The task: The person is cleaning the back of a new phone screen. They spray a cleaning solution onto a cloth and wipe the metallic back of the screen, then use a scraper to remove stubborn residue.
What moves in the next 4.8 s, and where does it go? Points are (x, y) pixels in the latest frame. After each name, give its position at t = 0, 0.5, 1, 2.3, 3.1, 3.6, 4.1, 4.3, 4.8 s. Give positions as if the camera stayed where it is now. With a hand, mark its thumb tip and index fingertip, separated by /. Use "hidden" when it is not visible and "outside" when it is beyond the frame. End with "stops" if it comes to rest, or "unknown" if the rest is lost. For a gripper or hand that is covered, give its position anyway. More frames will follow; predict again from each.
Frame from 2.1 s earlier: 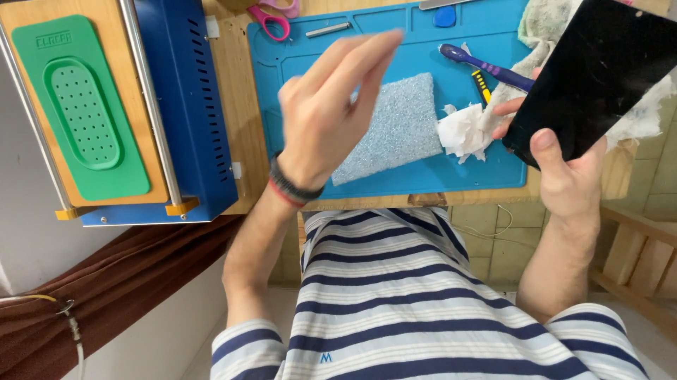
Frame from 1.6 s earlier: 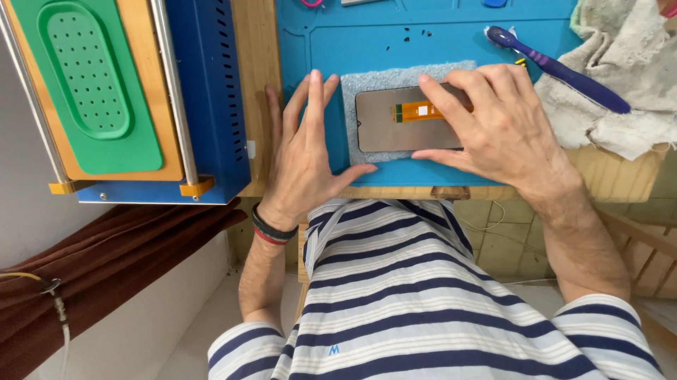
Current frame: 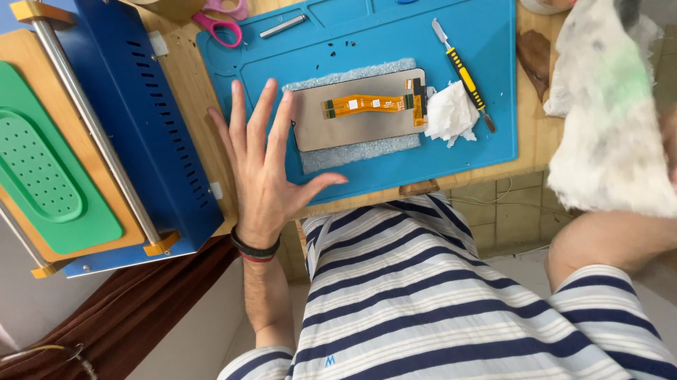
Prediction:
stained grey-white cloth: hidden (553, 242) (518, 229) (413, 237) (468, 219) (473, 207) (451, 184) (443, 169) (434, 176)
crumpled white tissue: (452, 113) (452, 113) (452, 113) (480, 91) (486, 64) stops
clear spray bottle: hidden hidden hidden hidden hidden hidden hidden (528, 220) (491, 193)
left hand: (354, 178)/(294, 96) (537, 353)/(564, 321) (508, 310)/(505, 287) (389, 262)/(387, 257) (404, 190)/(372, 161) (437, 149)/(421, 166) (415, 114)/(450, 78) (405, 93)/(448, 60) (409, 102)/(456, 73)

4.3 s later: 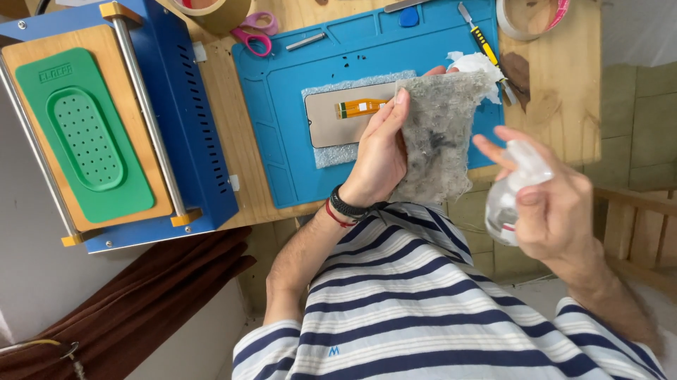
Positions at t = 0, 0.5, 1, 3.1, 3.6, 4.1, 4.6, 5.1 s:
stained grey-white cloth: (439, 135) (438, 139) (436, 138) (436, 141) (463, 201) (487, 149) (441, 109) (434, 108)
clear spray bottle: (514, 195) (481, 176) (488, 170) hidden hidden hidden hidden hidden
left hand: (406, 94)/(441, 72) (409, 99)/(447, 80) (409, 102)/(447, 81) (401, 102)/(437, 71) (457, 179)/(458, 182) (409, 133)/(396, 94) (419, 129)/(389, 80) (420, 127)/(388, 80)
right hand: (521, 184)/(497, 144) (493, 172)/(466, 144) (502, 174)/(475, 132) (544, 37)/(543, 6) (473, 210)/(481, 208) (490, 121)/(486, 129) (462, 106)/(428, 88) (454, 106)/(425, 90)

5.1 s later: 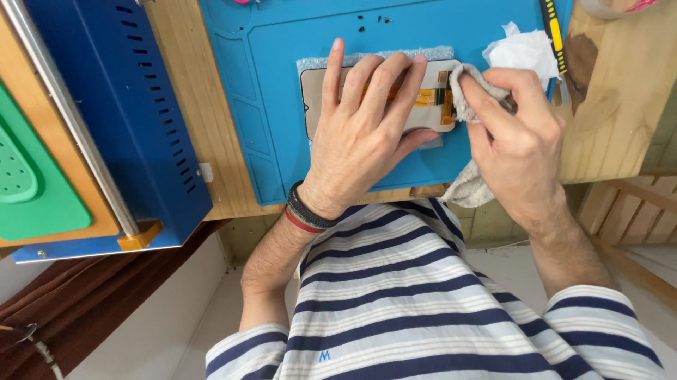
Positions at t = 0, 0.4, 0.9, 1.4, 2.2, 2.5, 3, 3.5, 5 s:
phone screen with orange flex cable: (381, 97) (380, 98) (375, 98) (375, 97) (374, 104) (369, 102) (311, 95) (321, 122) (322, 113)
stained grey-white cloth: (468, 97) (526, 112) (486, 133) (485, 133) (474, 137) (466, 140) (347, 88) (317, 84) (339, 96)
left hand: (448, 124)/(418, 57) (447, 125)/(457, 72) (447, 119)/(429, 86) (441, 117)/(421, 95) (388, 114)/(351, 85) (376, 119)/(353, 93) (379, 157)/(374, 124) (377, 160)/(378, 142) (376, 171)/(375, 158)
right hand: (494, 98)/(463, 72) (500, 69)/(518, 41) (490, 61)/(445, 64) (477, 67)/(439, 69) (467, 70)/(430, 79) (455, 73)/(418, 75) (369, 74)/(348, 68) (324, 95)/(314, 74) (329, 98)/(337, 91)

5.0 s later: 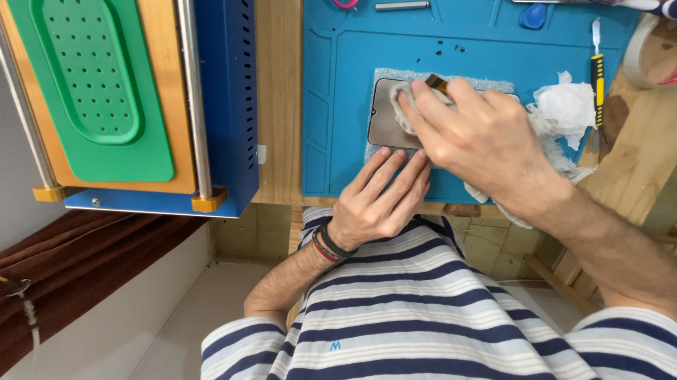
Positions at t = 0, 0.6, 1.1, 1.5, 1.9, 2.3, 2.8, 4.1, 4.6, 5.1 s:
phone screen with orange flex cable: (389, 118) (383, 131) (443, 111) (443, 111) (443, 111) (446, 102) (442, 98) (445, 102) (445, 105) (449, 110)
stained grey-white cloth: (407, 106) (529, 132) (532, 140) (532, 148) (525, 153) (529, 155) (523, 155) (514, 151) (521, 150) (520, 156)
left hand: (425, 180)/(426, 169) (427, 181)/(423, 174) (409, 205)/(391, 211) (347, 205)/(342, 214) (341, 146)/(338, 109) (333, 149)/(348, 103) (334, 152)/(350, 100) (331, 150)/(358, 103) (329, 153)/(362, 107) (329, 152)/(363, 111)
right hand: (397, 106)/(406, 101) (385, 108)/(394, 102) (388, 111)/(389, 107) (390, 126)/(390, 123) (380, 141)/(391, 137) (395, 117)/(387, 121) (401, 117)/(387, 120) (387, 121)/(392, 127) (399, 123)/(400, 127) (389, 126)/(398, 128)

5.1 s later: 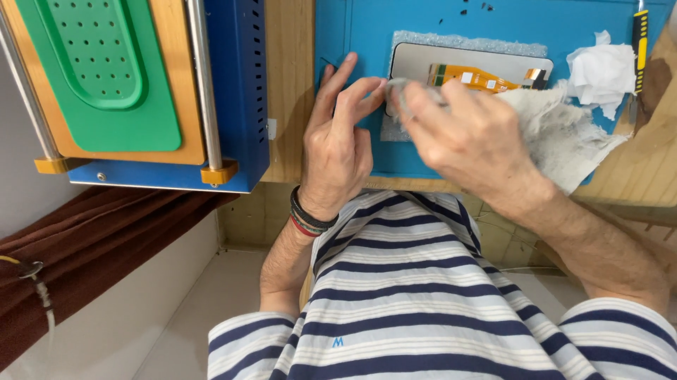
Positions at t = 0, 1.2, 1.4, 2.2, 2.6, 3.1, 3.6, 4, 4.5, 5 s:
phone screen with orange flex cable: (471, 79) (472, 88) (471, 90) (495, 88) (542, 85) (540, 87) (540, 84) (537, 83) (543, 80) (545, 80)
stained grey-white cloth: (550, 127) (622, 151) (597, 186) (543, 163) (533, 146) (585, 136) (587, 133) (540, 116) (594, 127) (547, 142)
pale foam pad: (471, 42) (471, 42) (471, 42) (529, 121) (610, 104) (561, 151) stops
left hand: (341, 130)/(377, 82) (402, 106)/(415, 57) (430, 129)/(444, 45) (475, 147)/(441, 80) (507, 181)/(481, 86) (491, 163)/(464, 96) (487, 156)/(465, 95) (487, 155)/(468, 93) (489, 154)/(467, 94) (493, 153)/(486, 101)
right hand: (405, 99)/(415, 101) (666, 163)/outside (649, 171)/(673, 157) (556, 149)/(567, 147) (541, 120)/(521, 118) (500, 133)/(516, 122) (504, 135)/(494, 125) (548, 88)/(536, 77) (500, 120)/(487, 112) (559, 63)/(556, 91)

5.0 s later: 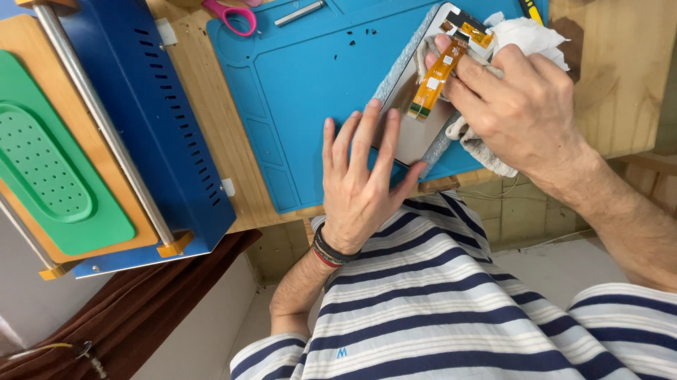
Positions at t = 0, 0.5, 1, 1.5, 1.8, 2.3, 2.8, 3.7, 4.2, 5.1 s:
phone screen with orange flex cable: (432, 84) (427, 82) (428, 81) (416, 95) (430, 75) (429, 77) (425, 81) stops
stained grey-white cloth: (471, 132) (452, 99) (444, 100) (465, 131) (446, 93) (460, 96) (475, 80) (510, 127) (443, 109) (472, 89)
left hand: (424, 156)/(396, 114) (418, 49)/(474, 14) (394, 33)/(468, 9) (409, 31)/(466, 10) (397, 37)/(468, 8) (399, 30)/(468, 5) (394, 28)/(466, 7) (392, 33)/(463, 8) unknown
right hand: (451, 60)/(463, 83) (452, 99)/(430, 104) (411, 113)/(394, 108) (440, 55)/(427, 54) (429, 83)/(409, 87) (438, 93)/(424, 92) (452, 93)/(442, 89) (428, 134)/(404, 132) (419, 106)/(398, 108) (462, 79)/(467, 66)

